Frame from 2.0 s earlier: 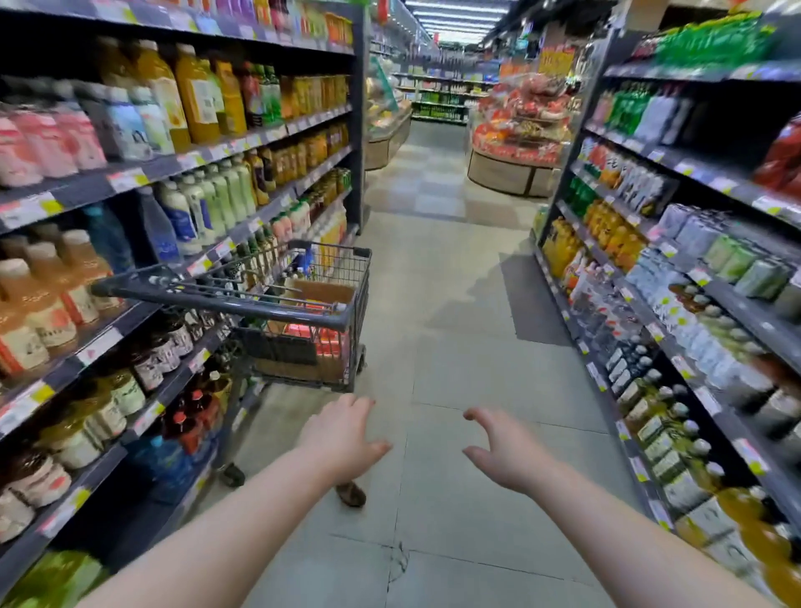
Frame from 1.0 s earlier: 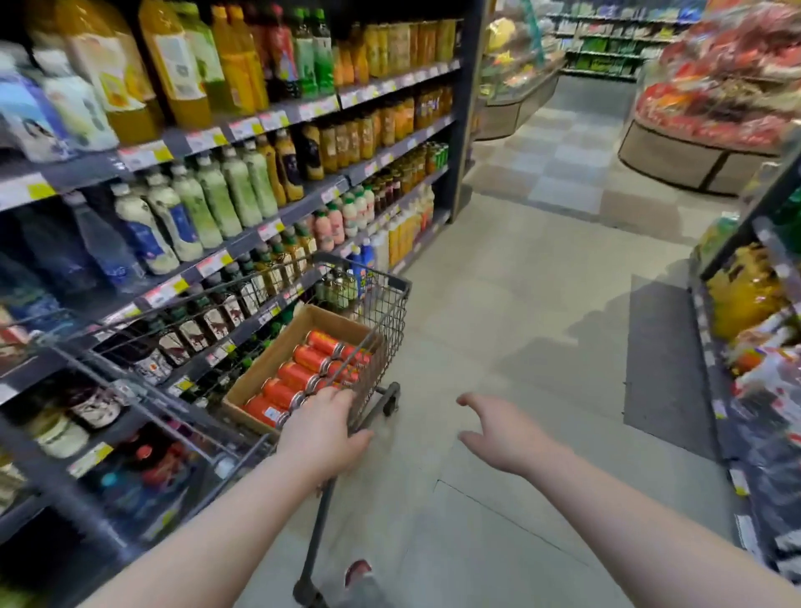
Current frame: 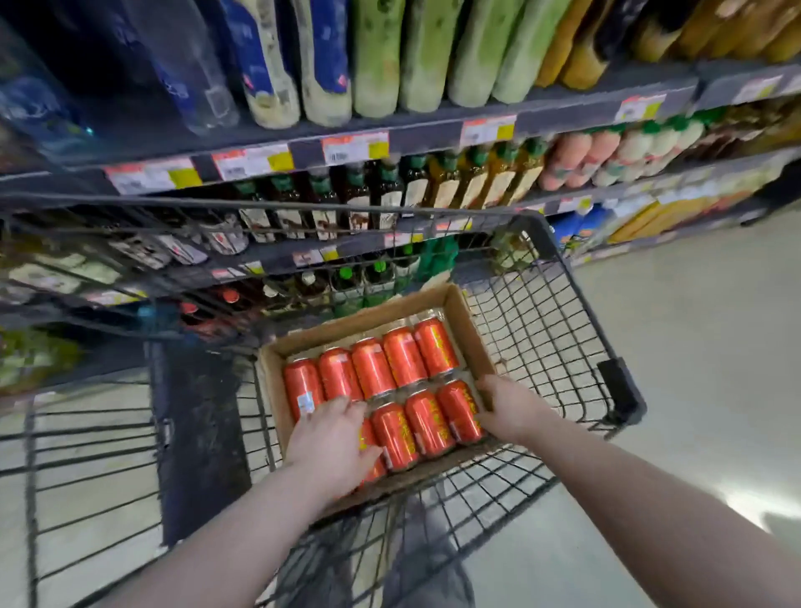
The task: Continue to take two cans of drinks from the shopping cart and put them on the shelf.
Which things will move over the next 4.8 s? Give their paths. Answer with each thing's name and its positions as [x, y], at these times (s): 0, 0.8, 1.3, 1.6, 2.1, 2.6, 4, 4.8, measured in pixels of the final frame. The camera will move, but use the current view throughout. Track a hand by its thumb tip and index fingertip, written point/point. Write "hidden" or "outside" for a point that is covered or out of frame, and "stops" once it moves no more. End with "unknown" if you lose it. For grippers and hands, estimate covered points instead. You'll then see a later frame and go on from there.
red herbal tea can: [461, 411] [457, 408] [466, 366] [467, 364] [441, 328] [246, 330] hidden hidden
red herbal tea can: [428, 424] [428, 424] [440, 417] [427, 415] [352, 375] [38, 483] hidden hidden
left hand: [383, 440]/[366, 399] [433, 420]/[409, 403] [463, 407]/[424, 398] [448, 406]/[410, 392] [376, 362]/[320, 354] [97, 427]/outside unknown
right hand: [473, 414]/[474, 391] [442, 409]/[460, 384] [450, 372]/[463, 342] [448, 367]/[464, 339] [416, 328]/[430, 291] [185, 361]/[209, 255] unknown

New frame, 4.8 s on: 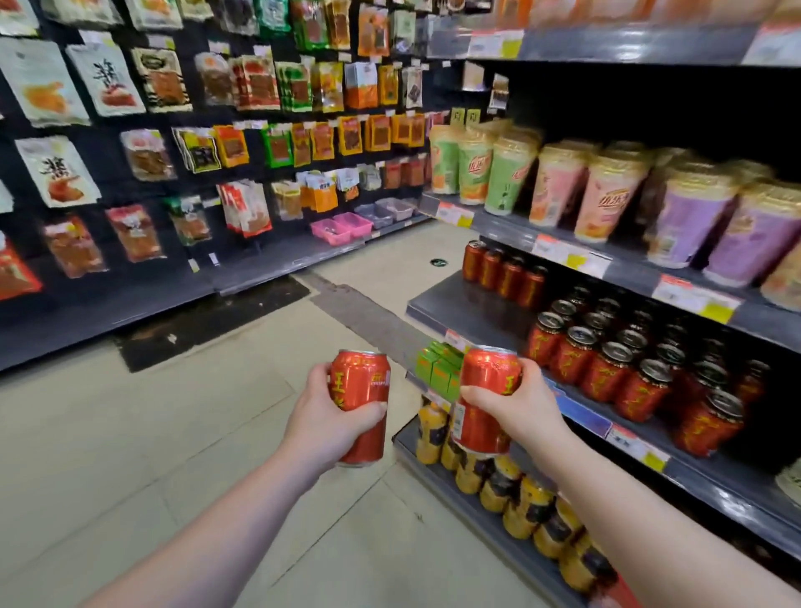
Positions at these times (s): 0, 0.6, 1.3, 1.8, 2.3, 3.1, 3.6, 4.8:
red herbal tea can: [486, 400] [455, 277] [455, 265] stops
red herbal tea can: [359, 406] [375, 274] [385, 261] [394, 254] [453, 256] [463, 265] [465, 265] [448, 255]
left hand: [384, 402]/[342, 362] [389, 290]/[367, 268] [396, 291]/[386, 271] [409, 280]/[401, 263] [475, 290]/[467, 265] [442, 310]/[446, 295] [442, 312]/[446, 296] [477, 423]/[495, 399]
right hand: [458, 388]/[500, 358] [441, 280]/[470, 273] [448, 270]/[475, 262] [449, 275]/[477, 268] [491, 298]/[493, 282] [468, 283]/[490, 275] [473, 283]/[492, 277] [511, 464]/[545, 466]

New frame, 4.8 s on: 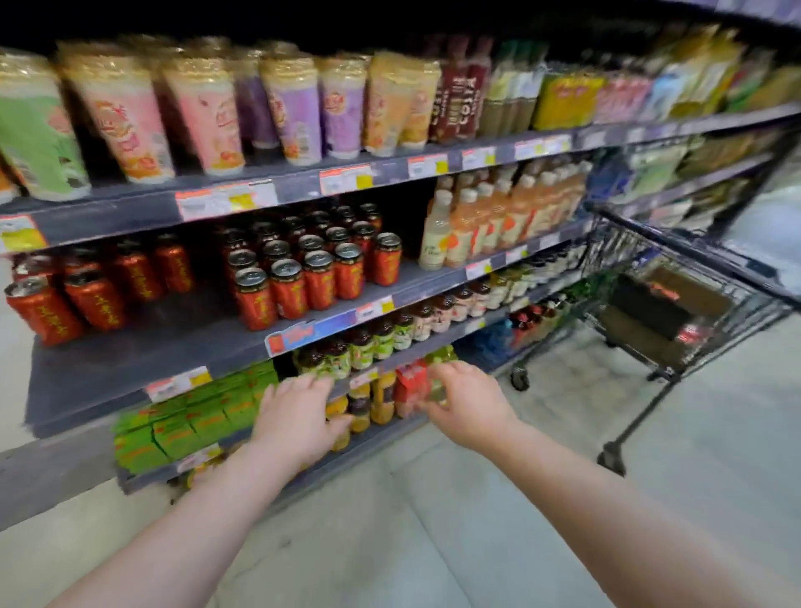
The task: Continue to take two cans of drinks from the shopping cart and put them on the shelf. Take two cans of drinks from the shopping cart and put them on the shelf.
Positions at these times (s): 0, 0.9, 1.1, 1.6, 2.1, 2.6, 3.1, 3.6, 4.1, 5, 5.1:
red herbal tea can: hidden hidden hidden hidden [683, 328] [683, 328] [683, 328] [683, 328] [688, 322] [706, 249] [710, 236]
red herbal tea can: hidden hidden hidden hidden hidden [674, 341] [674, 341] [674, 341] [670, 337] [689, 271] [697, 259]
left hand: [356, 411]/[332, 379] outside outside outside outside [770, 265]/[748, 262] [702, 288]/[684, 289] [687, 327]/[662, 330] [687, 329]/[656, 332] [695, 261]/[677, 263] [704, 248]/[686, 253]
right hand: [418, 399]/[423, 372] outside outside outside outside outside [719, 284]/[706, 284] [689, 326]/[671, 326] [688, 321]/[675, 317] [707, 250]/[694, 241] [712, 238]/[697, 230]

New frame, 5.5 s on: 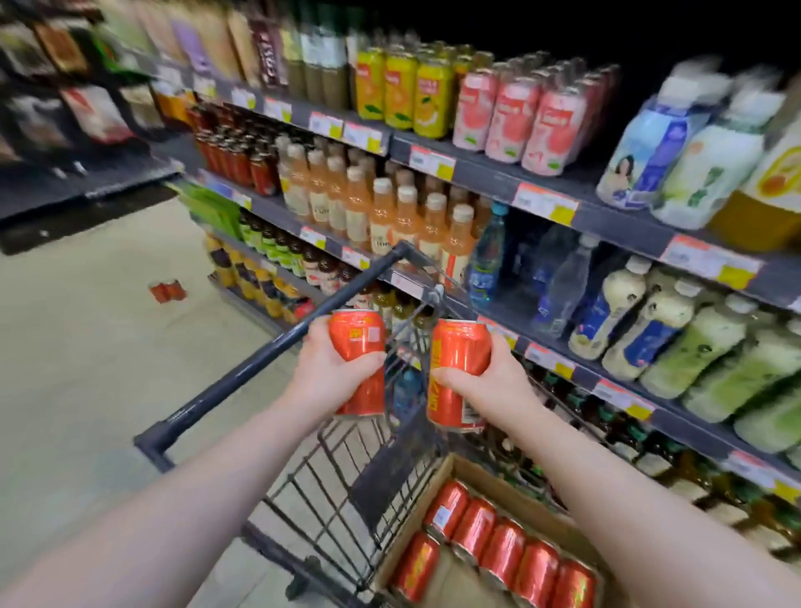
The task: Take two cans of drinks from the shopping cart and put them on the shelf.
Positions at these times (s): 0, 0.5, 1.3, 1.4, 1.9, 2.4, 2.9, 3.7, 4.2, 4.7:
red herbal tea can: [458, 375] [86, 290] [5, 185] [15, 169] [46, 137] [113, 123] [191, 128] [211, 133] stops
red herbal tea can: [358, 362] outside outside outside outside [45, 125] [108, 118] [146, 126] [157, 135] [160, 128]
left hand: [382, 352]/[340, 315] outside outside outside outside [48, 115]/[41, 106] [113, 111]/[107, 103] [149, 124]/[152, 116] [162, 132]/[162, 122] [165, 126]/[165, 115]
right hand: [431, 371]/[464, 335] [51, 287]/[98, 250] outside/[8, 163] outside/[18, 149] [24, 132]/[50, 120] [95, 117]/[124, 113] [175, 125]/[201, 122] [203, 130]/[218, 114] stops

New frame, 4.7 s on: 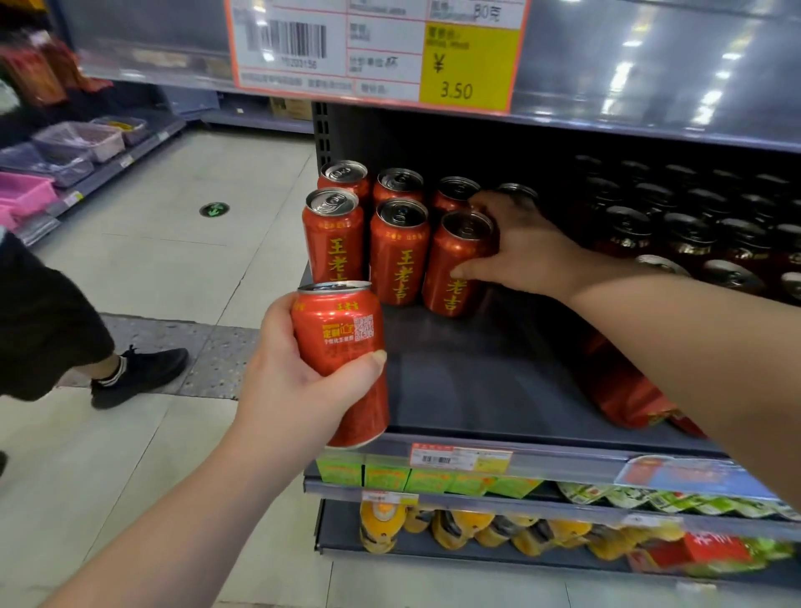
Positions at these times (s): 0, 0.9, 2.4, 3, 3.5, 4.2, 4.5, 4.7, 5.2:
red herbal tea can: [342, 364] [455, 325] [517, 271] [526, 272] [526, 272] hidden hidden hidden hidden
left hand: [390, 349]/[321, 286] [437, 378]/[390, 304] [410, 382]/[385, 356] [519, 532]/[468, 419] unknown
right hand: [452, 268]/[466, 194] [426, 316]/[450, 254] [519, 278]/[523, 198] [636, 497]/[623, 402] unknown

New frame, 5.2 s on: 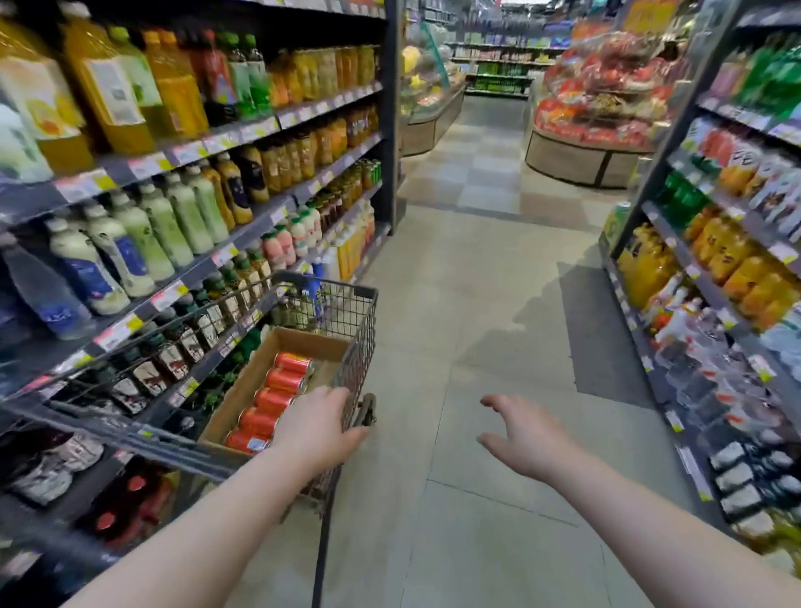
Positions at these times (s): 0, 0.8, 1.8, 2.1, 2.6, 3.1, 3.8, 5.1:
red herbal tea can: [294, 364] [294, 364] [294, 364] [294, 363] [298, 355] [291, 349] [231, 305] hidden
red herbal tea can: [285, 381] [285, 381] [285, 381] [285, 381] [291, 382] [286, 374] [219, 338] hidden
left hand: [370, 423]/[349, 391] [289, 348]/[267, 347] [290, 377]/[272, 384] [293, 374]/[271, 385] [298, 371]/[280, 390] [292, 363]/[268, 381] [235, 324]/[210, 338] unknown
right hand: [478, 429]/[480, 392] [340, 304]/[334, 295] [294, 369]/[286, 352] [291, 369]/[287, 349] [295, 362]/[289, 341] [287, 354]/[279, 338] [230, 312]/[209, 296] unknown

